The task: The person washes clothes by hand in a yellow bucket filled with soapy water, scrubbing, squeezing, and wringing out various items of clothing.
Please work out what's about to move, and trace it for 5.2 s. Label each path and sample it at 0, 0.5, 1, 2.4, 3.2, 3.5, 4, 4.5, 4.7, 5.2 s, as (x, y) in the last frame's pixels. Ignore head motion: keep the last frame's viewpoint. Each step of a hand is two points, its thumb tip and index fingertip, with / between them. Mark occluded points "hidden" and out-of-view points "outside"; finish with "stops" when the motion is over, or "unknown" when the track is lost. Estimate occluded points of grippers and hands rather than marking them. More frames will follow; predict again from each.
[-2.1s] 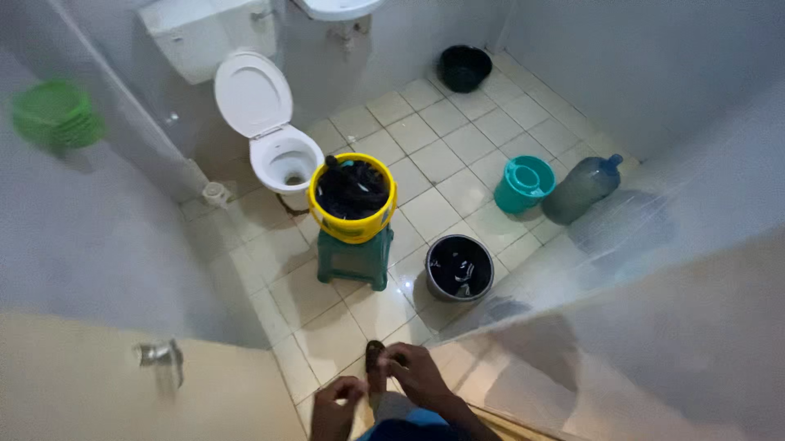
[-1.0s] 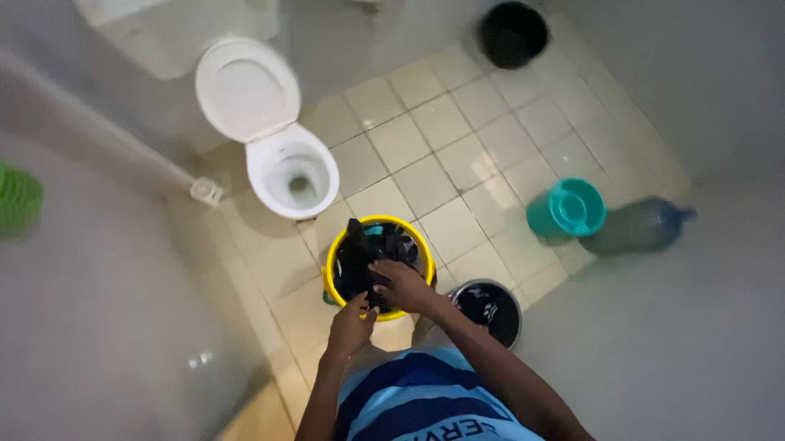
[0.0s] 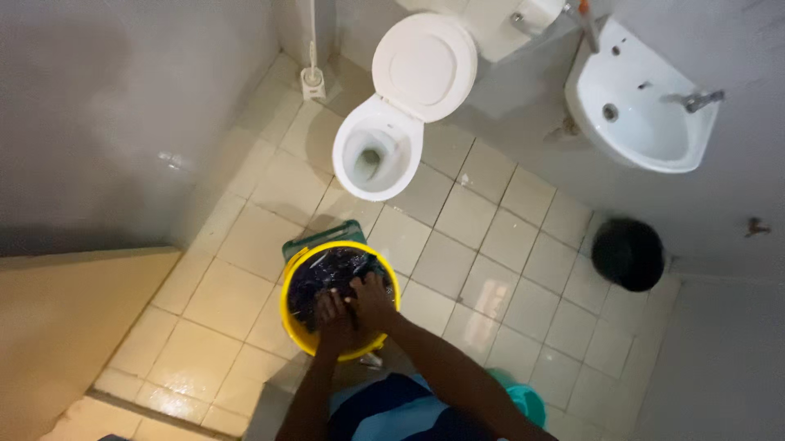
black garment with teal and white trim: (347, 304) (368, 294) (362, 304) (372, 260) (348, 266) (352, 268) (364, 261) (392, 249) (385, 251) (373, 254)
left hand: (358, 305)/(334, 279) (371, 301)/(356, 282) (381, 304)/(369, 298) (334, 305)/(339, 287) (325, 323)/(334, 315) (339, 316)/(351, 311) (349, 310)/(336, 319) (361, 290)/(341, 296) (354, 292)/(337, 299) (347, 270)/(347, 281)
right hand: (345, 300)/(353, 280) (359, 282)/(358, 269) (366, 297)/(361, 289) (354, 301)/(356, 303) (350, 329)/(339, 320) (346, 331)/(345, 312) (374, 271)/(348, 273) (362, 277)/(345, 273) (358, 281)/(347, 273) (339, 286)/(340, 278)

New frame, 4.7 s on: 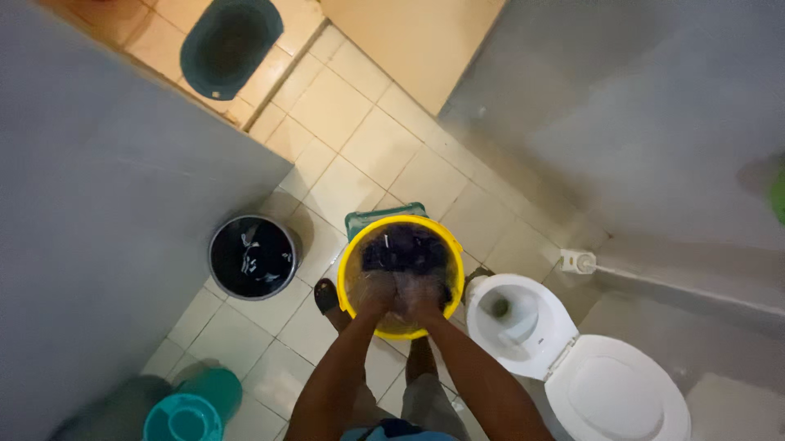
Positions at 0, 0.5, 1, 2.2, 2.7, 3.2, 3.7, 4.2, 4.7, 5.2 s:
black garment with teal and white trim: (400, 299) (404, 305) (428, 319) (395, 285) (403, 291) (404, 312) (392, 296) (393, 292) (393, 289) (400, 285)
left hand: (393, 283)/(387, 262) (429, 291)/(413, 286) (423, 282)/(416, 280) (409, 329)/(401, 302) (376, 276)/(371, 267) (410, 289)/(396, 262) (389, 335)/(368, 299) (367, 278)/(363, 277) (394, 282)/(388, 259) (406, 294)/(397, 276)
right hand: (404, 291)/(412, 279) (415, 280)/(418, 279) (416, 259)/(406, 268) (399, 296)/(406, 274) (420, 281)/(422, 262) (413, 294)/(412, 276) (410, 287)/(409, 267) (415, 300)/(421, 285) (395, 289)/(400, 267) (386, 293)/(388, 284)

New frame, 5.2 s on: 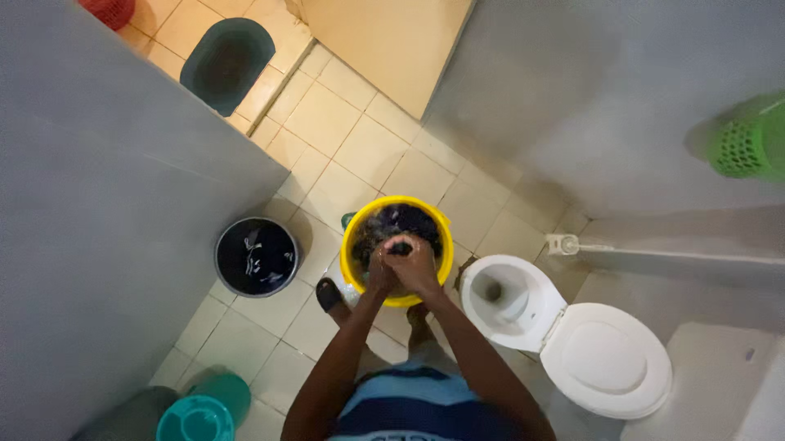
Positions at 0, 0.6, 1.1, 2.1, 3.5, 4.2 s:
black garment with teal and white trim: (400, 251) (433, 258) (449, 227) (430, 227) (414, 256) (383, 232)
left hand: (406, 262)/(396, 245) (396, 264)/(397, 238) (462, 258)/(450, 217) (458, 321)/(422, 215) (437, 270)/(435, 260) (400, 255)/(413, 250)
right hand: (387, 256)/(389, 248) (466, 287)/(468, 265) (414, 273)/(431, 238) (456, 230)/(452, 183) (394, 243)/(399, 236) (402, 322)/(416, 271)

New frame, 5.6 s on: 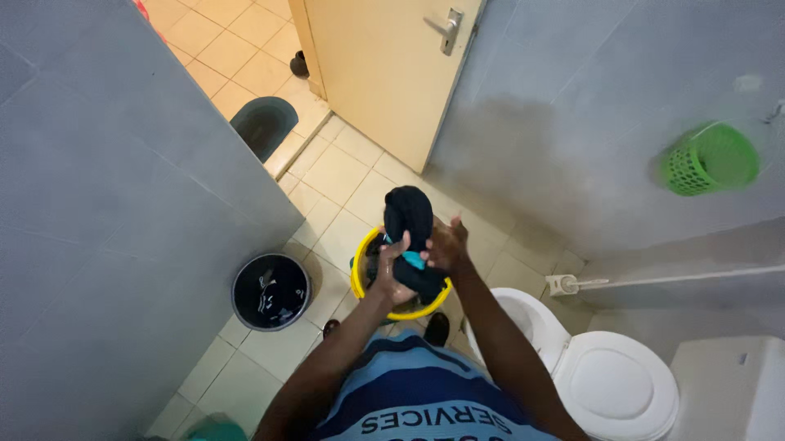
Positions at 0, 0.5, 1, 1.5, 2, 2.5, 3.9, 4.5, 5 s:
black garment with teal and white trim: (411, 239) (426, 270) (410, 246) (323, 277) (278, 275) stops
dark navy garment: hidden hidden hidden (394, 240) (394, 240) (406, 244) (411, 238) (419, 247) (419, 231)
left hand: (410, 234)/(429, 241) (422, 272)/(432, 271) (403, 253)/(384, 234) (315, 265)/(286, 277) (334, 274)/(334, 273) (361, 291)/(363, 289) (396, 230)/(405, 234) (388, 224)/(389, 227) (358, 214)/(360, 218)
right hand: (455, 212)/(414, 202) (397, 247)/(392, 231) (375, 235)/(386, 239) (449, 267)/(454, 270) (401, 282)/(405, 274) (393, 253)/(397, 221) (397, 239)/(409, 234) (448, 241)/(445, 249) (463, 249)/(471, 240)

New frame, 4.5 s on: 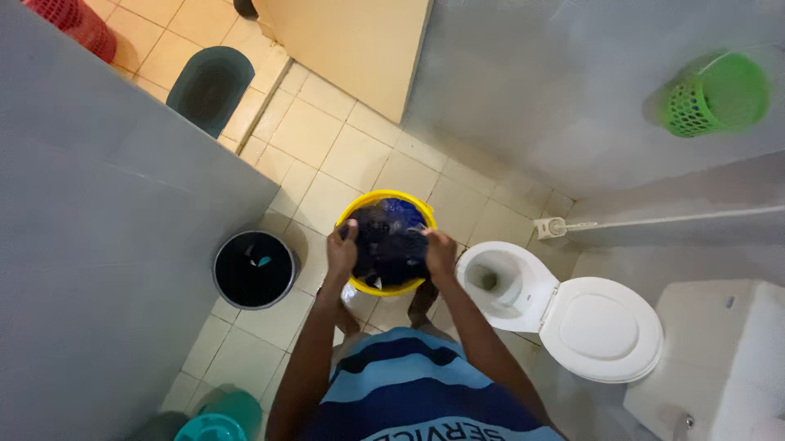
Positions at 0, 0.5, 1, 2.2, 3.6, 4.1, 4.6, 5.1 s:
dark navy garment: (389, 249) (385, 234) (392, 242) (393, 249) (410, 265) (401, 240) (398, 270) (396, 276)
left hand: (355, 222)/(358, 222) (319, 217)/(324, 219) (389, 262)/(381, 240) (381, 230)/(393, 236) (414, 260)/(408, 247) (401, 261)/(394, 240) (379, 271)/(374, 253) (361, 282)/(358, 262)
right hand: (425, 229)/(423, 236) (442, 237)/(449, 225) (396, 258)/(400, 253) (391, 254)/(399, 254) (402, 226)/(397, 211) (420, 238)/(427, 193) (423, 264)/(428, 258) (441, 282)/(450, 277)

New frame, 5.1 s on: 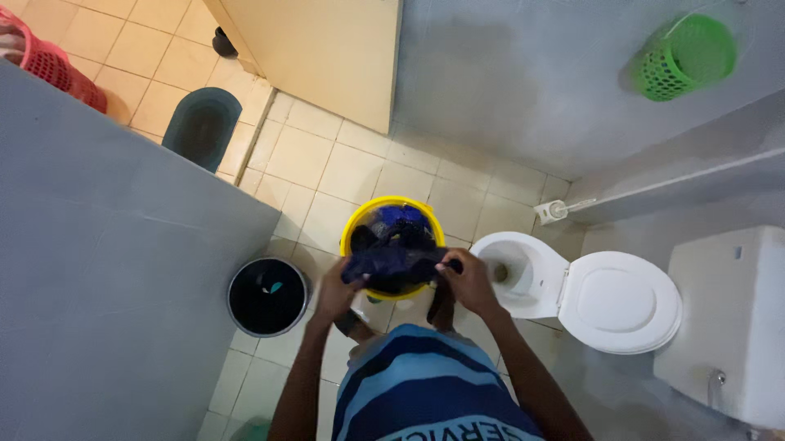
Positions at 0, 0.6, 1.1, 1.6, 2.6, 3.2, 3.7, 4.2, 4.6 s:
dark navy garment: (395, 266) (381, 251) (361, 265) (369, 247) hidden hidden hidden hidden hidden
blue garment with white stripes: (400, 219) (400, 219) (382, 230) (387, 222) (385, 250) (403, 251) (398, 243) stops
left hand: (362, 276)/(358, 258) (398, 287)/(388, 260) (388, 286)/(383, 275) (379, 290)/(371, 272) (378, 213)/(375, 224) (397, 233)/(393, 224) (397, 254)/(392, 226) (397, 255)/(388, 240) (400, 240)/(401, 242)
right hand: (438, 267)/(448, 262) (396, 205)/(404, 208) (364, 263)/(371, 257) (366, 215)/(377, 192) (379, 243)/(381, 240) (399, 234)/(401, 232) (404, 255)/(403, 238) (405, 276)/(409, 268) (396, 231)/(401, 225)

